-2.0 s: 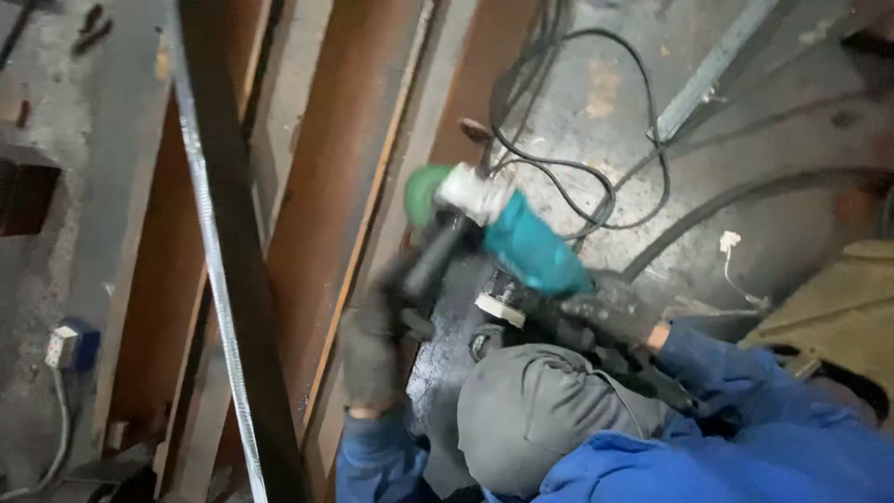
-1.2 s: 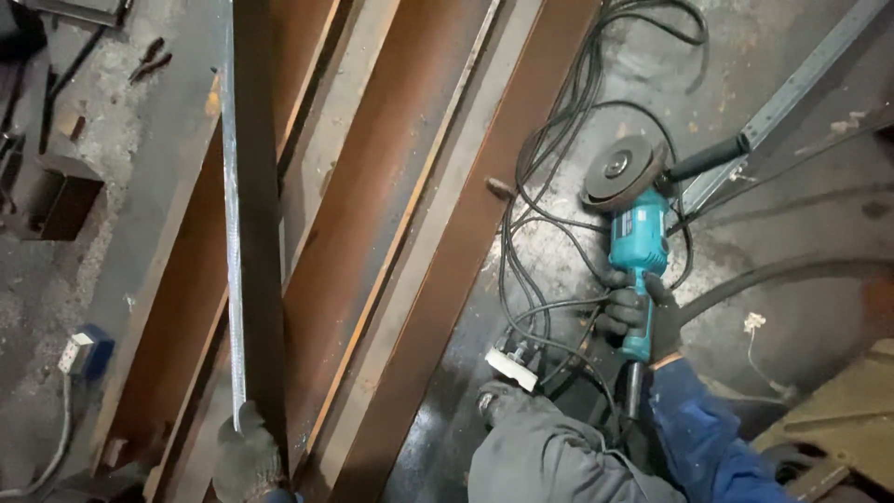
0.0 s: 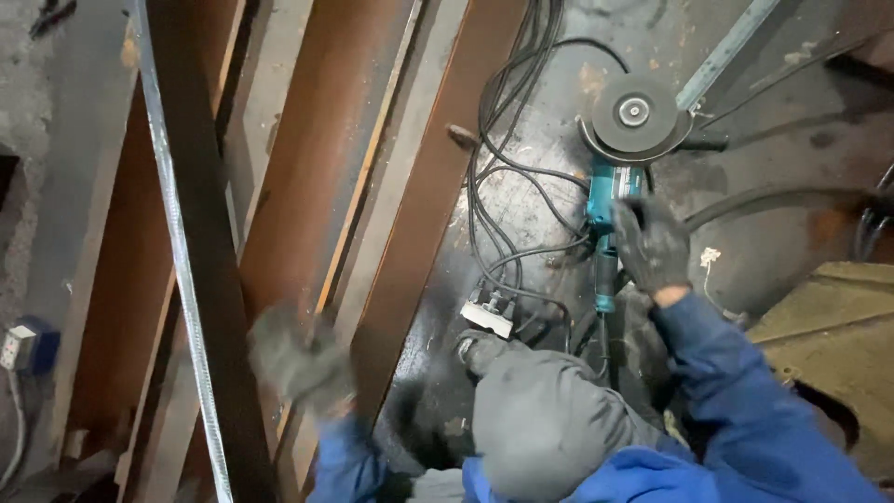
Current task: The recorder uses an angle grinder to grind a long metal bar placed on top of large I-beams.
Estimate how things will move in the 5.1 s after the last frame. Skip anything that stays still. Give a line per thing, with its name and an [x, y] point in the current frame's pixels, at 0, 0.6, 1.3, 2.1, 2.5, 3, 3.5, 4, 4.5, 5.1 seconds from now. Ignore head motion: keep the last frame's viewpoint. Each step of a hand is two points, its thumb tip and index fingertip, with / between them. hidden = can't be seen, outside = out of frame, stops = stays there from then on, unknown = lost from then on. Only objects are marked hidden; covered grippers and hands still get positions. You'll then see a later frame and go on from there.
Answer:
dark green angle grinder with green disc: hidden hidden hidden hidden outside outside outside outside [474, 55] [317, 379]
left hand: [314, 312]/[283, 306] [521, 4]/outside outside outside outside [408, 73]/[379, 30] outside outside [444, 230]/[424, 209] [327, 499]/[376, 460]
right hand: [618, 209]/[623, 200] outside outside outside outside [430, 194]/[426, 181] [417, 132]/[419, 103] [481, 99]/[486, 79] [447, 103]/[447, 88] [395, 226]/[357, 266]

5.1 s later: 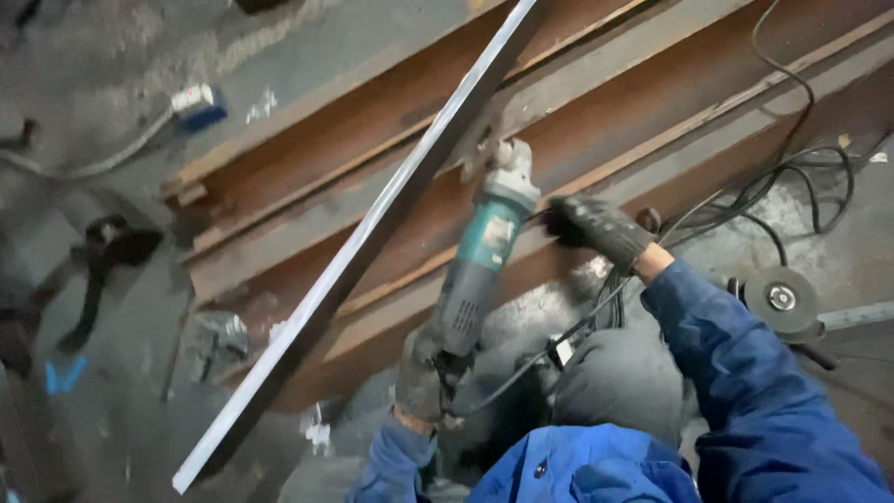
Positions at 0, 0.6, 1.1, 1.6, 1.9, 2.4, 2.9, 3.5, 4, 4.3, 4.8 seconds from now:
dark green angle grinder with green disc: [486, 249] [365, 301] [366, 290] [400, 268] [400, 273] [402, 284] [405, 280] [392, 284] [390, 292] [404, 279] [392, 287]
left hand: [434, 326]/[466, 334] [401, 394]/[431, 374] [415, 398]/[402, 340] [461, 362]/[455, 337] [458, 370]/[458, 342] [471, 363]/[477, 336] [460, 343]/[477, 329] [422, 328]/[459, 320] [424, 340]/[456, 330] [457, 327]/[481, 325] [431, 342]/[465, 337]
right hand: [619, 199]/[557, 206] [359, 312]/[352, 299] [357, 293]/[348, 277] [377, 285]/[377, 277] [384, 286]/[386, 279] [380, 314]/[398, 297] [387, 297]/[403, 282] [371, 303]/[379, 294] [375, 305]/[388, 288] [374, 297]/[382, 291] [364, 303]/[375, 294]

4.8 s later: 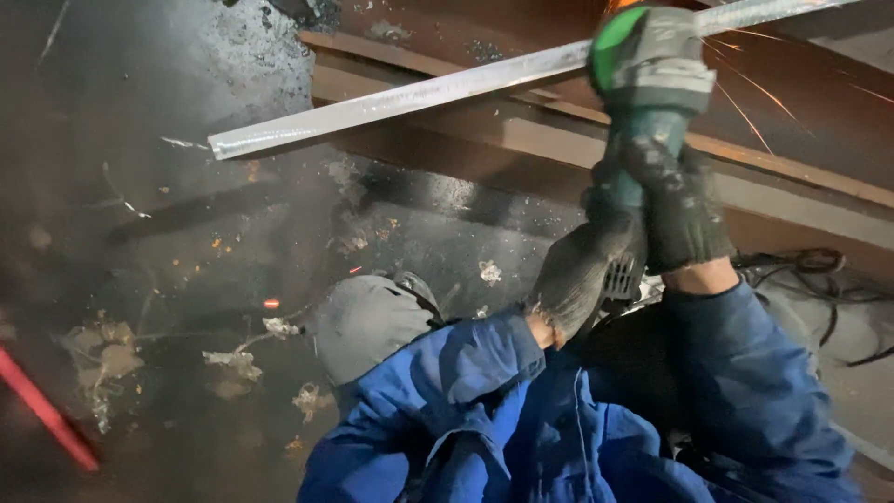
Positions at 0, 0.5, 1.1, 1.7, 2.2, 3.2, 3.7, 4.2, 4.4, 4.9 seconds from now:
dark green angle grinder with green disc: [643, 145] [647, 146] [630, 139] [688, 125] [692, 130] [630, 142] [635, 144] [602, 153] [714, 116] [723, 112]
left hand: [615, 238]/[625, 252] [621, 226]/[633, 247] [611, 229]/[626, 238] [646, 207]/[662, 226] [646, 201]/[668, 222] [599, 215]/[633, 219] [631, 213]/[660, 212] [596, 248]/[612, 246] [649, 200]/[673, 209] [658, 189]/[681, 212]
right hand: [635, 147]/[622, 136] [641, 149]/[629, 142] [629, 148]/[624, 130] [684, 130]/[668, 124] [690, 134]/[673, 124] [634, 142]/[646, 119] [638, 158]/[636, 131] [610, 166]/[618, 135] [708, 125]/[696, 114] [711, 120]/[698, 116]

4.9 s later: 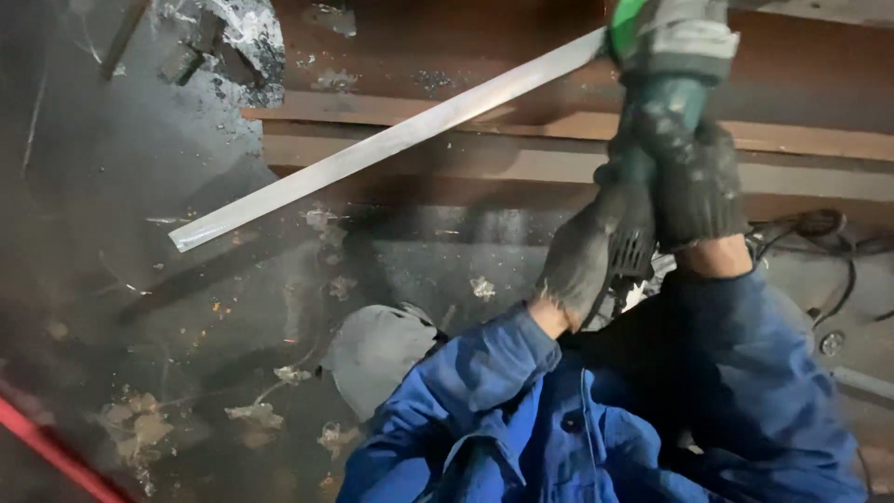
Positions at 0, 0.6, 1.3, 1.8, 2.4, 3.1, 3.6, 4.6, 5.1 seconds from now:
dark green angle grinder with green disc: [661, 112] [708, 107] [729, 83] [738, 75] [720, 90] [661, 113] [697, 96] [754, 65] [767, 59]
left hand: [614, 196]/[644, 212] [652, 192]/[686, 196] [662, 175]/[690, 188] [673, 175]/[704, 198] [668, 183]/[705, 186] [624, 209]/[663, 206] [634, 195]/[672, 198] [660, 149]/[691, 183] [679, 136]/[695, 156]
right hand: [645, 128]/[636, 119] [685, 121]/[674, 121] [699, 111]/[687, 110] [739, 77]/[720, 89] [719, 96]/[703, 97] [655, 121]/[668, 100] [686, 103]/[702, 75] [740, 86]/[743, 54] [767, 40]/[774, 35]

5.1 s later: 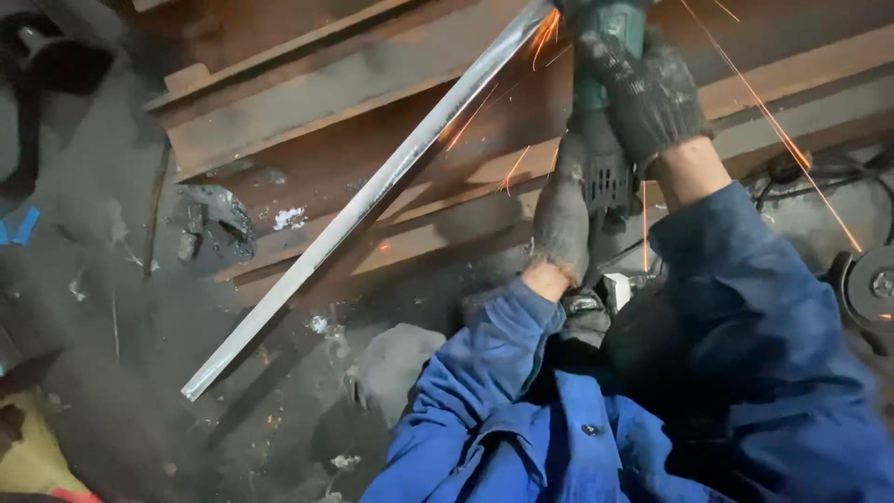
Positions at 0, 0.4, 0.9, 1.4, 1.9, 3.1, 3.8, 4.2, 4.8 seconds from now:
dark green angle grinder with green disc: [606, 63] [592, 63] [580, 65] [413, 227] [390, 253] [343, 289] [313, 305] [260, 335] [263, 350]
left hand: [566, 153]/[601, 159] [555, 150]/[603, 170] [553, 163]/[612, 168] [460, 292]/[505, 265] [452, 297]/[481, 285] [402, 333]/[444, 313] [381, 340]/[410, 323] [324, 367]/[355, 338] [326, 373]/[358, 342]
right hand: [582, 57]/[602, 41] [566, 56]/[599, 44] [558, 81]/[573, 48] [397, 259]/[415, 209] [363, 294]/[382, 254] [321, 319]/[339, 288] [289, 337]/[312, 310] [256, 365]/[265, 327] [262, 378]/[248, 375]

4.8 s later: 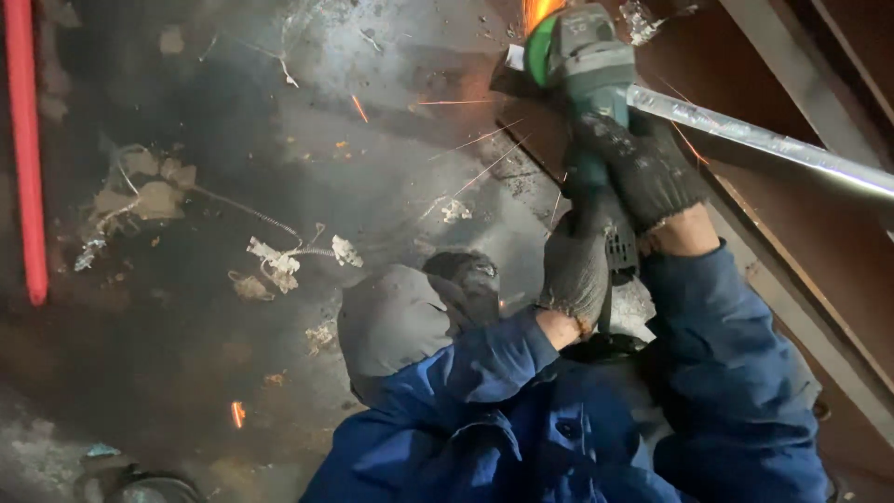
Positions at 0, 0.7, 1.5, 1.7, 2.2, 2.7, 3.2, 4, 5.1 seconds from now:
dark green angle grinder with green disc: [596, 123] [576, 104] [592, 114] [585, 113] [578, 113] [584, 120] [579, 119] [589, 125] [630, 145]
left hand: [597, 198]/[614, 208] [579, 184]/[601, 197] [594, 200]/[614, 206] [588, 200]/[612, 209] [588, 200]/[605, 205] [592, 211]/[606, 204] [587, 209]/[604, 210] [592, 211]/[608, 204] [625, 237]/[640, 229]
right hand: [588, 140]/[566, 121] [581, 115]/[586, 91] [594, 148]/[575, 120] [589, 149]/[569, 114] [575, 127]/[576, 113] [573, 139]/[574, 101] [573, 131]/[585, 111] [583, 136]/[595, 118] [618, 163]/[639, 139]

